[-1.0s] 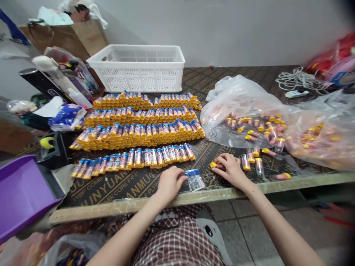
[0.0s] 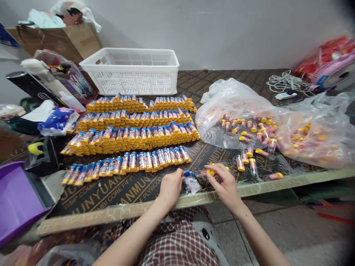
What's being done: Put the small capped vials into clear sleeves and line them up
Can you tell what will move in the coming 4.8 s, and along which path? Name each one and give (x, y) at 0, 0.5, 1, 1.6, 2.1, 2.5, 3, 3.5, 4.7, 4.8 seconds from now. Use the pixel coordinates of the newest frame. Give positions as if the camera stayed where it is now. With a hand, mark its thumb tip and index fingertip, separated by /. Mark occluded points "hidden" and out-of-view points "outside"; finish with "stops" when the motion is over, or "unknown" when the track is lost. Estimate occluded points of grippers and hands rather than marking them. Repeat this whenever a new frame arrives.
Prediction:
pink vial with yellow cap: (209, 172) (200, 174) (195, 177) (176, 187) (175, 196) (153, 182) (106, 164) hidden hidden hidden
clear sleeve with blue top: (186, 176) (182, 175) (175, 171) (172, 179) (175, 190) (155, 175) (108, 161) hidden hidden hidden
pink vial with yellow cap: hidden (216, 166) (216, 166) (216, 166) (216, 166) (216, 166) (210, 167) (214, 168) (189, 178) (189, 178)
clear sleeve with blue top: hidden hidden hidden hidden hidden hidden hidden (184, 177) (168, 173) (168, 172)
left hand: (183, 177)/(183, 178) (180, 176)/(175, 175) (172, 166)/(172, 171) (175, 176)/(174, 171) (179, 188)/(178, 188) (157, 174)/(152, 172) (124, 154)/(117, 154) (183, 178)/(181, 179) (163, 167)/(164, 172) (162, 167)/(163, 171)
right hand: (208, 174)/(204, 168) (208, 181)/(205, 176) (204, 188)/(202, 180) (188, 194)/(183, 178) (183, 204)/(176, 174) (186, 187)/(188, 159) (210, 169)/(208, 165) (211, 170)/(210, 161) (197, 190)/(194, 180) (197, 190)/(193, 180)

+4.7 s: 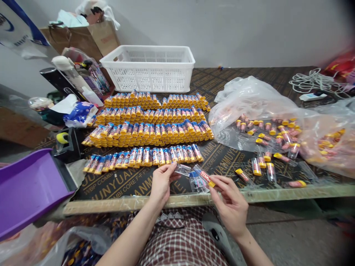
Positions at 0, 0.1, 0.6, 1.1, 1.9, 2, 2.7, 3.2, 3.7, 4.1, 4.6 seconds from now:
pink vial with yellow cap: (205, 177) (204, 177) (191, 185) (195, 195) (124, 159) (121, 157) hidden hidden hidden hidden hidden
clear sleeve with blue top: (183, 170) (182, 169) (186, 177) (194, 189) (125, 155) (121, 154) hidden hidden hidden hidden hidden
pink vial with yellow cap: (243, 176) (243, 176) (243, 176) (243, 176) (242, 175) (240, 174) (226, 177) (213, 177) (203, 183) (194, 188) (194, 187)
clear sleeve with blue top: hidden hidden hidden hidden hidden hidden (195, 177) (184, 173) (182, 173) (184, 174) (190, 179)
left hand: (179, 164)/(178, 168) (178, 163)/(177, 168) (190, 175)/(186, 169) (198, 187)/(193, 185) (129, 150)/(122, 154) (131, 149)/(126, 151) (192, 177)/(191, 179) (186, 173)/(182, 171) (179, 166)/(178, 170) (192, 178)/(187, 174) (196, 181)/(196, 178)
right hand: (212, 189)/(209, 179) (212, 190)/(209, 179) (201, 192)/(197, 175) (201, 205)/(197, 174) (238, 175)/(239, 170) (236, 174)/(237, 170) (223, 178)/(225, 174) (216, 179)/(209, 169) (199, 183)/(203, 162) (191, 190)/(197, 166) (202, 193)/(201, 166)

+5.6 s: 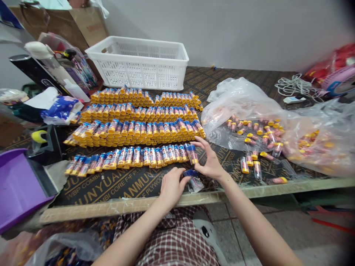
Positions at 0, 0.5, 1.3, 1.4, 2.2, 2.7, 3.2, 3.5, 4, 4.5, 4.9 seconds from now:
pink vial with yellow cap: hidden hidden (230, 177) (220, 180) (201, 179) (185, 181) (187, 190) (190, 192) (192, 189) (182, 153) hidden
clear sleeve with blue top: (190, 175) (189, 175) (190, 175) (191, 175) (174, 170) (174, 170) (184, 182) (189, 186) (190, 182) (181, 150) hidden
left hand: (190, 177)/(189, 173) (185, 175)/(185, 176) (186, 177)/(186, 179) (186, 177)/(186, 179) (170, 163)/(169, 168) (174, 166)/(172, 167) (189, 179)/(189, 177) (193, 183)/(192, 183) (195, 180)/(194, 180) (186, 146)/(179, 139) (190, 176)/(186, 176)
right hand: (197, 164)/(196, 139) (231, 141)/(241, 132) (225, 159)/(228, 159) (218, 162)/(221, 162) (200, 183)/(203, 174) (193, 193)/(187, 184) (193, 196)/(192, 170) (195, 200)/(190, 171) (195, 197)/(196, 167) (212, 177)/(212, 163) (210, 183)/(210, 174)

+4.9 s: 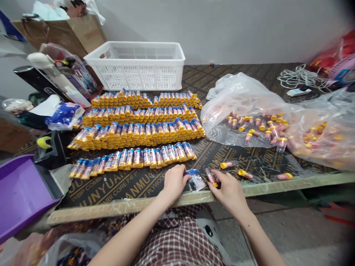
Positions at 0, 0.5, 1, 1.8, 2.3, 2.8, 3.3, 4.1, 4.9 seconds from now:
pink vial with yellow cap: (211, 178) (213, 176) (199, 178) (185, 186) (190, 195) (188, 190) (172, 152) hidden hidden
clear sleeve with blue top: (189, 175) (188, 175) (182, 170) (182, 173) (192, 186) (190, 183) (173, 149) hidden hidden
pink vial with yellow cap: (222, 181) (222, 181) (222, 181) (222, 181) (222, 181) (222, 181) (222, 181) (217, 174) (198, 177)
clear sleeve with blue top: hidden hidden hidden hidden hidden hidden hidden (188, 176) (179, 170)
left hand: (190, 175)/(186, 175) (187, 177)/(186, 179) (181, 167)/(178, 167) (185, 171)/(181, 167) (198, 187)/(194, 186) (195, 180)/(190, 178) (182, 148)/(175, 144) (185, 177)/(185, 178) (177, 165)/(177, 169)
right hand: (210, 181)/(210, 172) (215, 178)/(210, 173) (210, 189)/(208, 179) (200, 192)/(194, 180) (199, 203)/(194, 174) (198, 202)/(201, 169) (215, 182)/(217, 167) (218, 176)/(219, 172) (210, 189)/(208, 181)

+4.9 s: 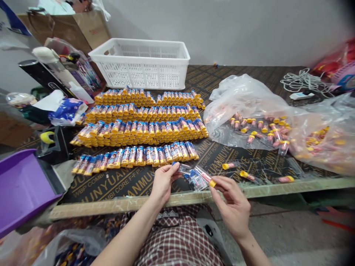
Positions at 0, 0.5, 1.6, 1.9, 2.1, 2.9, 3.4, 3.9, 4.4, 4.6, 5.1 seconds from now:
pink vial with yellow cap: (205, 177) (195, 181) (197, 190) (169, 152) (171, 151) hidden hidden hidden hidden hidden hidden
clear sleeve with blue top: (183, 169) (183, 170) (195, 183) (169, 149) (170, 148) hidden hidden hidden hidden hidden hidden
pink vial with yellow cap: (229, 166) (229, 166) (229, 166) (229, 166) (229, 166) (219, 172) (209, 177) (206, 177) (197, 186) (200, 195) (201, 194)
clear sleeve with blue top: hidden hidden hidden hidden hidden (191, 175) (187, 170) (185, 169) (192, 176) (197, 183) (197, 184)
left hand: (181, 164)/(180, 168) (186, 167)/(182, 165) (200, 179)/(195, 182) (178, 147)/(169, 140) (179, 146)/(173, 144) (188, 177)/(186, 178) (189, 173)/(183, 167) (182, 163)/(181, 169) (196, 177)/(193, 172) (203, 185)/(201, 185) (204, 187)/(201, 187)
right hand: (213, 189)/(212, 181) (206, 192)/(200, 186) (202, 201)/(209, 168) (213, 184)/(224, 160) (219, 179)/(226, 159) (217, 174)/(216, 165) (216, 188)/(213, 180) (213, 190)/(211, 181) (204, 192)/(204, 174) (203, 200)/(203, 172) (202, 202)/(204, 173)

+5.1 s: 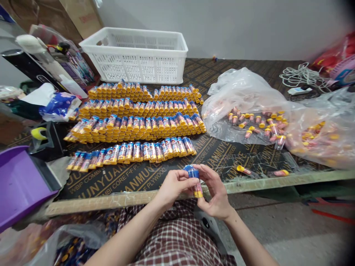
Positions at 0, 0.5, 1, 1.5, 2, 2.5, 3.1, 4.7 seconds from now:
pink vial with yellow cap: (197, 188) (161, 147) hidden hidden hidden hidden hidden hidden
clear sleeve with blue top: (195, 179) (160, 144) hidden hidden hidden hidden hidden hidden
pink vial with yellow cap: (243, 170) (243, 170) (243, 169) (226, 167) (209, 173) (199, 175) (194, 190) hidden
clear sleeve with blue top: hidden hidden (187, 170) (187, 170) (184, 168) (181, 166) (191, 179) hidden
left hand: (201, 182)/(199, 182) (168, 142)/(159, 134) (186, 171)/(181, 172) (180, 170)/(178, 172) (185, 168)/(182, 167) (176, 159)/(176, 166) (196, 180)/(194, 177) (181, 164)/(177, 166)
right hand: (199, 196)/(201, 168) (216, 178)/(229, 155) (235, 167)/(237, 166) (225, 168)/(224, 162) (215, 179)/(215, 173) (206, 188)/(205, 180) (199, 194)/(199, 168) (236, 132)/(245, 126)

